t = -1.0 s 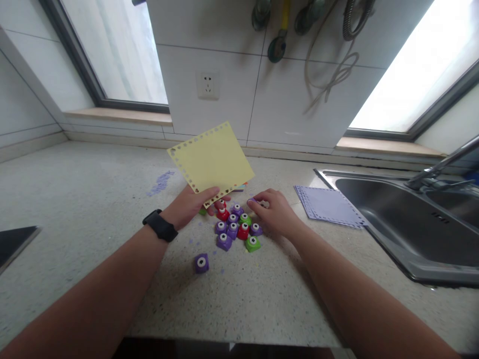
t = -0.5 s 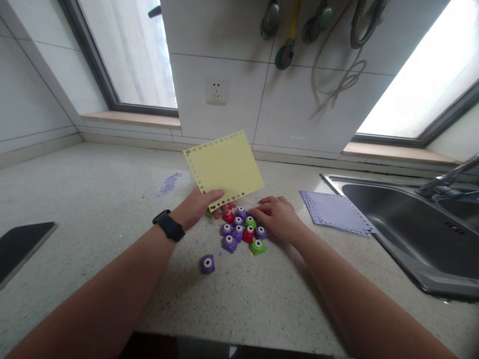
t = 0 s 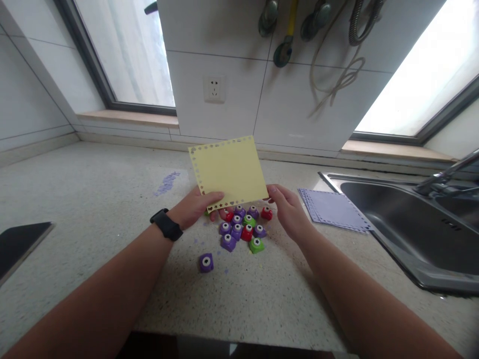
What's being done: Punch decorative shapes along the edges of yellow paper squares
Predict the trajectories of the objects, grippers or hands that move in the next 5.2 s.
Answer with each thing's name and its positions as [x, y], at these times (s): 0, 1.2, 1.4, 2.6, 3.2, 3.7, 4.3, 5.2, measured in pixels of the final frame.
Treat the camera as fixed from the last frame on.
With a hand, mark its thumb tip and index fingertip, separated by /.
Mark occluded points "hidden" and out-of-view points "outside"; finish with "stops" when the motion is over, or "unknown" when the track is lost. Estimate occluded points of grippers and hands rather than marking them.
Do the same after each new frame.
yellow paper square: [228, 173] [209, 145] [202, 145] [207, 148] [206, 148] [216, 152] [224, 156] [254, 169]
purple craft punch: [225, 228] [225, 228] [225, 228] [225, 228] [225, 228] [214, 231] [240, 205] [284, 182]
left hand: [227, 195]/[231, 201] [210, 175]/[212, 176] [205, 173]/[208, 173] [206, 175]/[209, 174] [206, 174]/[209, 175] [212, 176]/[215, 179] [218, 179]/[219, 186] [220, 182]/[216, 189]
right hand: [268, 187]/[259, 196] [261, 195]/[258, 188] [251, 210]/[244, 208] [254, 209]/[244, 202] [256, 209]/[251, 209] [222, 230]/[211, 229] [243, 204]/[241, 202] [268, 191]/[271, 175]

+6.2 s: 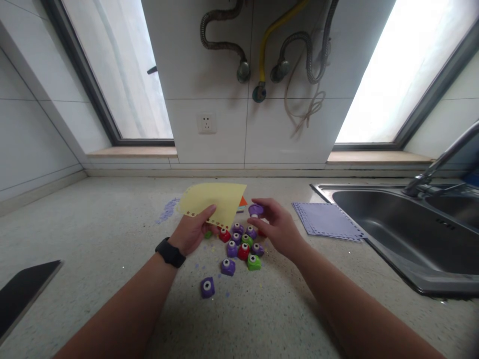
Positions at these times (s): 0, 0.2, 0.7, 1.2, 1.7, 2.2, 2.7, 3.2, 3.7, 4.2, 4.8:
yellow paper square: [214, 202] [212, 197] [214, 193] [217, 196] [220, 199] [222, 206] [214, 218] [212, 220] [213, 218] [222, 222] [226, 207]
purple craft punch: [256, 210] [248, 218] [242, 230] [242, 230] [248, 221] [261, 207] [256, 223] [255, 229] [257, 217] stops
left hand: [216, 208]/[216, 202] [217, 210]/[212, 195] [219, 212]/[215, 196] [221, 215]/[217, 197] [224, 218]/[224, 208] [221, 222]/[223, 208] [208, 227]/[211, 213] [204, 229]/[208, 218] [204, 221]/[211, 210] [207, 215]/[214, 222] [210, 211]/[209, 202]
right hand: [249, 220]/[250, 204] [243, 225]/[244, 214] [238, 243]/[236, 224] [237, 244]/[237, 226] [244, 228]/[245, 216] [260, 208]/[261, 205] [254, 226]/[249, 219] [253, 232]/[245, 228] [253, 227]/[249, 208] [250, 235]/[247, 214] [256, 219]/[250, 213]

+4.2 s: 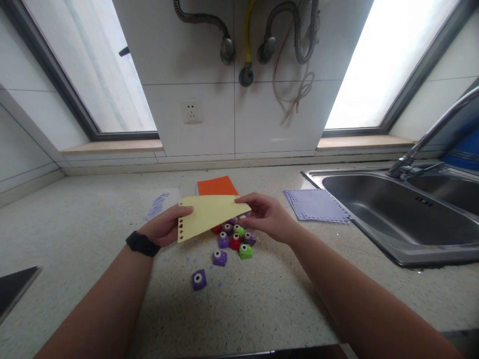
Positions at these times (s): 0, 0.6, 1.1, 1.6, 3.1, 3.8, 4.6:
yellow paper square: [210, 213] [213, 198] [205, 195] [214, 208] stops
purple craft punch: [246, 206] [244, 207] [266, 186] [263, 203] [246, 201] [241, 210] [241, 211]
left hand: [194, 207]/[203, 214] [197, 203]/[196, 194] [188, 195]/[186, 190] [194, 200]/[190, 197] [200, 202]/[201, 196] stops
right hand: [239, 224]/[236, 204] [244, 207]/[239, 202] [256, 200]/[268, 179] [250, 223]/[268, 192] [243, 200]/[240, 201] [239, 208]/[242, 213] [238, 208]/[242, 215]

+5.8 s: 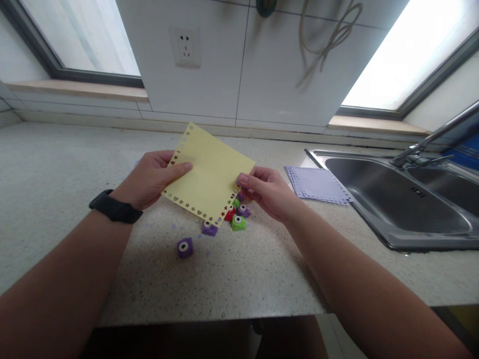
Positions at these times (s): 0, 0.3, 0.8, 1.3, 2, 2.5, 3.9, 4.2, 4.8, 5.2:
yellow paper square: [209, 175] [209, 174] [210, 173] [209, 173] [209, 173] [208, 171] [205, 178] [206, 200] [206, 207] [190, 154]
left hand: [194, 167]/[197, 162] [195, 166]/[196, 162] [194, 167]/[196, 162] [194, 167]/[195, 161] [194, 167]/[195, 161] [193, 167]/[194, 162] [188, 168]/[190, 161] [191, 183]/[195, 175] [193, 190]/[199, 183] [174, 151]/[179, 148]
right hand: [237, 176]/[245, 186] [237, 176]/[245, 185] [237, 176]/[246, 185] [236, 176]/[244, 185] [237, 176]/[245, 185] [237, 174]/[244, 185] [243, 175]/[240, 180] [239, 181]/[239, 186] [238, 181]/[244, 196] [236, 185]/[241, 194]

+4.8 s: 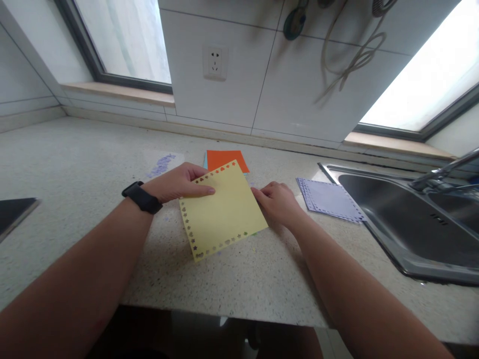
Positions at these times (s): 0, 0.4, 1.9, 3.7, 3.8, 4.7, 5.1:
yellow paper square: [223, 209] [212, 158] [214, 158] hidden hidden [215, 203] [238, 162]
red craft punch: hidden [222, 199] [261, 177] [249, 196] [249, 198] [254, 200] [270, 177]
left hand: [213, 192]/[218, 186] [199, 155]/[202, 152] [199, 160]/[202, 154] unknown
right hand: [252, 188]/[256, 203] [250, 192]/[253, 201] [262, 174]/[258, 172] [241, 209]/[243, 179] [240, 214]/[244, 187] [255, 211]/[250, 200] [266, 184]/[269, 170]

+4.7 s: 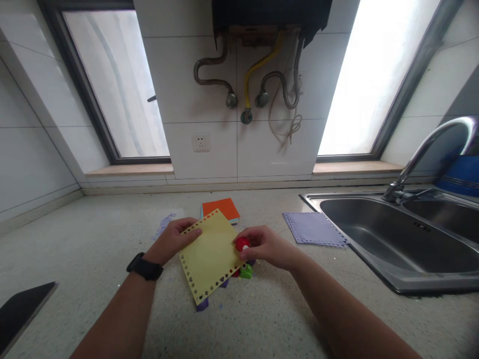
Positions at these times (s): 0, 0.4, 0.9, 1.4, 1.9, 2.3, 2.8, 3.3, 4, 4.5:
yellow paper square: [210, 254] [222, 216] [219, 224] [206, 215] [202, 224] [203, 224] [202, 226] [204, 218] [205, 206] [207, 205]
red craft punch: [242, 244] [250, 222] [257, 216] [255, 219] [251, 230] [251, 230] [251, 229] [248, 226] stops
left hand: [202, 230]/[204, 228] [204, 228]/[217, 222] [209, 228]/[211, 226] [203, 224]/[204, 221] [204, 227]/[204, 225] [203, 227]/[205, 226] [203, 228]/[204, 228] [204, 227]/[204, 222] [206, 223]/[206, 218] [209, 223]/[210, 218]
right hand: [239, 255]/[235, 246] [244, 231]/[245, 218] [247, 225]/[251, 213] [247, 232]/[255, 213] [242, 245]/[250, 225] [243, 244]/[250, 224] [242, 241]/[249, 224] [242, 238]/[242, 219] [241, 231]/[242, 224] [243, 224]/[243, 223]

